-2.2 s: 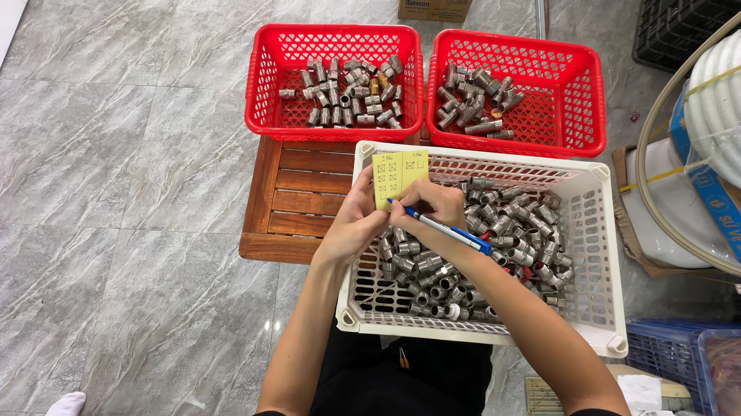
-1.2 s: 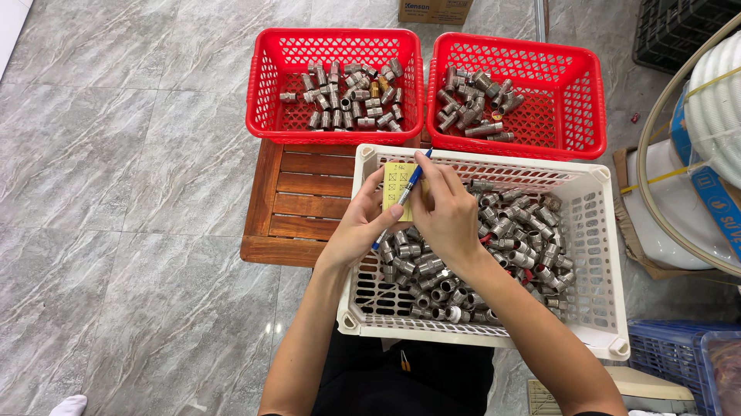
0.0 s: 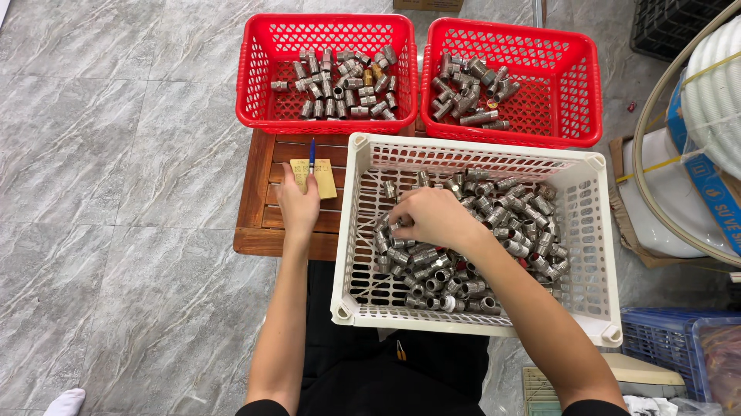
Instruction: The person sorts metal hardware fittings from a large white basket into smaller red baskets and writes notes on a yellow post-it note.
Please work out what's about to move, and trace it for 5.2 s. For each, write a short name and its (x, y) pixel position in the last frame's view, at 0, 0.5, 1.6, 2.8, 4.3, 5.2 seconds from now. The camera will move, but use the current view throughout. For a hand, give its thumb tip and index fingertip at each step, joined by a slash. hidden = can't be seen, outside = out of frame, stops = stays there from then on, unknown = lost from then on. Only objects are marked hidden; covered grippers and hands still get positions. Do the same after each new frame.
left hand: (311, 177)/(286, 164) (306, 174)/(284, 164) (400, 175)/(399, 147) (409, 193)/(402, 166) (395, 177)/(402, 154) (407, 193)/(388, 151)
right hand: (400, 233)/(397, 227) (402, 250)/(389, 239) (407, 180)/(415, 157) (402, 180)/(403, 169) (402, 184)/(404, 168) (402, 181)/(398, 166)

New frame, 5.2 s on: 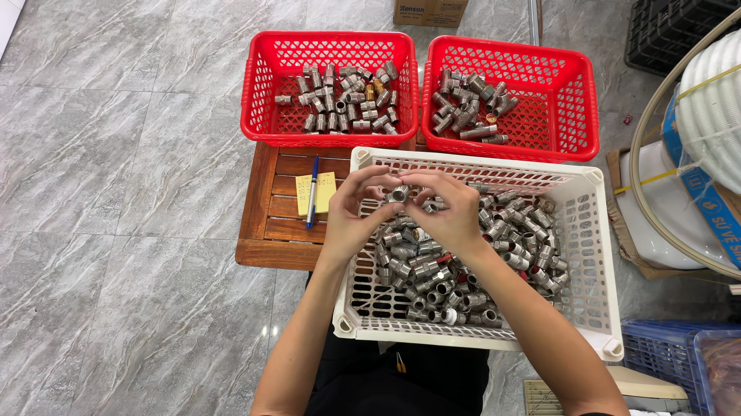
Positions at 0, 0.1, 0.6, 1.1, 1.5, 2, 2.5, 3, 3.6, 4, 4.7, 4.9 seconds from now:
yellow sticky note pad: (316, 193) (316, 193) (316, 193) (316, 193) (316, 193) (316, 193) (316, 193) (318, 192) (360, 187) (413, 205) (405, 176) (407, 177)
blue and white pen: (313, 193) (313, 193) (313, 193) (313, 193) (313, 193) (313, 193) (313, 193) (316, 191) (354, 184) (416, 203) (454, 215) (448, 229)
silver threaded pipe fitting: (398, 193) (400, 190) (405, 192) (401, 189) (318, 125) (286, 100) stops
left hand: (407, 206)/(388, 166) (403, 201)/(386, 163) (398, 196)/(402, 169) (391, 192)/(393, 167) (312, 112)/(314, 126) (281, 139)/(274, 137) (317, 202)/(294, 202) (321, 204)/(294, 193) (373, 201)/(356, 174) (421, 216)/(413, 194) (395, 202)/(396, 165) (396, 206)/(397, 167)
right hand: (402, 195)/(398, 181) (402, 191)/(401, 179) (403, 199)/(404, 181) (404, 200)/(406, 180) (415, 178)/(416, 166) (417, 176)/(414, 170) (412, 179)/(410, 175) (409, 182)/(408, 178) (408, 185)/(402, 173) (431, 174)/(418, 169) (402, 196)/(411, 189) (402, 201)/(412, 202)

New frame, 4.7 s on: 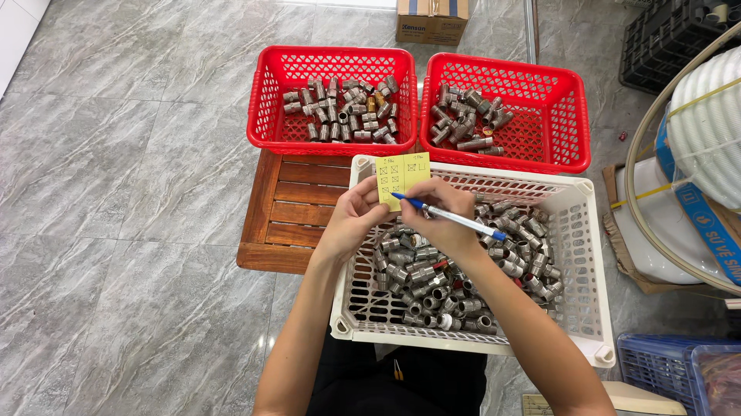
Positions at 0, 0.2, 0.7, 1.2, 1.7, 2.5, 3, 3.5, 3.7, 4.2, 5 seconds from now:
yellow sticky note pad: (403, 180) (405, 182) (406, 182) (405, 182) (405, 183) (403, 192) (310, 201) stops
blue and white pen: (448, 216) (442, 230) (438, 230) (441, 232) (443, 232) (392, 186) (301, 193) (314, 199) stops
silver threaded pipe fitting: hidden hidden hidden hidden hidden hidden hidden hidden (393, 233) (402, 184) (406, 179)
left hand: (393, 207)/(394, 172) (394, 211)/(396, 174) (395, 211)/(398, 174) (394, 211)/(397, 174) (393, 212)/(395, 172) (398, 204)/(394, 177) (305, 196)/(297, 191) (315, 204)/(305, 193) (310, 203)/(296, 193) (407, 208)/(392, 177) (395, 184)/(393, 167)
right hand: (400, 201)/(408, 195) (400, 206)/(409, 206) (399, 207)/(404, 208) (401, 204)/(407, 207) (401, 205)/(408, 208) (417, 184)/(415, 159) (394, 214)/(390, 206) (387, 255)/(385, 241) (381, 242)/(384, 231) (403, 196)/(408, 177) (409, 189)/(413, 164)

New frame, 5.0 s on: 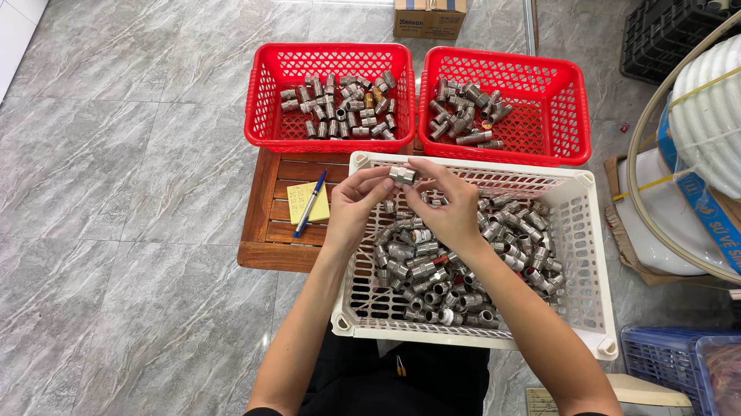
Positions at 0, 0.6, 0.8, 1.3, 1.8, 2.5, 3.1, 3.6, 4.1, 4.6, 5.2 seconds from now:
yellow sticky note pad: (308, 202) (308, 202) (308, 202) (308, 202) (308, 202) (308, 202) (308, 202) (308, 202) (309, 198) (332, 160) (400, 182)
blue and white pen: (310, 203) (310, 203) (310, 203) (310, 203) (310, 203) (310, 203) (310, 203) (310, 203) (314, 198) (340, 162) (418, 182)
silver threaded pipe fitting: (403, 176) (407, 191) (401, 183) (404, 188) (409, 191) (350, 147) (307, 116) stops
left hand: (391, 181)/(390, 164) (411, 203)/(398, 166) (401, 189)/(396, 162) (399, 201)/(404, 176) (412, 200)/(410, 181) (304, 121)/(296, 119) (281, 133)/(278, 122) (306, 213)/(282, 206) (311, 213)/(296, 205) (349, 187)/(327, 165) (398, 181)/(403, 185)
right hand: (406, 186)/(409, 160) (399, 194)/(404, 178) (400, 192)/(402, 171) (398, 195)/(405, 165) (412, 181)/(415, 175) (408, 178)/(409, 172) (409, 180)/(408, 175) (404, 183)/(403, 179) (403, 185)/(401, 181) (404, 185)/(398, 168) (432, 170)/(420, 151)

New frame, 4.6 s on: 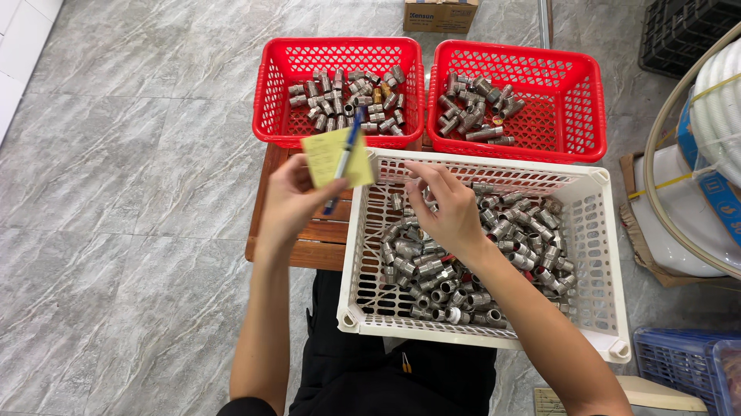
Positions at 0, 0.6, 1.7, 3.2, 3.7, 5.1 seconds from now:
yellow sticky note pad: (337, 158) (406, 181) (395, 178) (404, 187) (403, 190) (313, 202)
blue and white pen: (344, 161) (425, 181) (431, 230) (413, 192) (396, 192) (312, 202)
left hand: (355, 185)/(334, 163) (406, 179)/(410, 183) (379, 186)/(399, 168) (389, 188)/(407, 169) (402, 195)/(412, 186) (369, 189)/(372, 181)
right hand: (411, 183)/(406, 166) (440, 168)/(428, 149) (398, 205)/(405, 208) (421, 175)/(423, 149) (417, 178)/(413, 152) (398, 284)/(389, 263)

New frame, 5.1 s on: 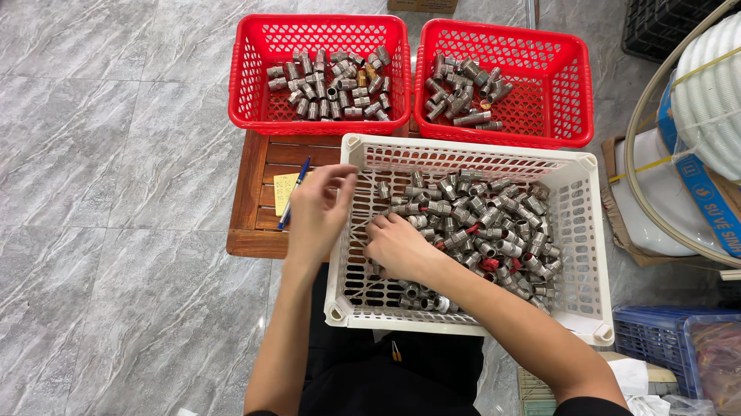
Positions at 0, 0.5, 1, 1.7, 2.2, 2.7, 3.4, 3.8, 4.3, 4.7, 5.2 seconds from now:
wide silver hex pipe fitting: hidden (390, 239) (400, 170) (392, 169) (389, 177) (395, 178) (390, 186) (386, 179) (383, 155) hidden hidden
left hand: (354, 178)/(357, 169) (377, 177)/(384, 170) (391, 183)/(392, 163) (394, 182)/(385, 159) (385, 180)/(389, 165) (386, 174)/(386, 168) (390, 185)/(391, 170) (387, 180)/(387, 162) (382, 170)/(376, 144) (336, 98)/(324, 101) (272, 127)/(260, 121)
right hand: (386, 274)/(376, 253) (377, 267)/(363, 249) (415, 163)/(394, 150) (404, 164)/(386, 151) (392, 184)/(389, 149) (402, 162)/(388, 154) (396, 180)/(399, 168) (387, 188)/(392, 165) (401, 163)/(396, 151) (410, 160)/(407, 146) (412, 158)/(407, 144)

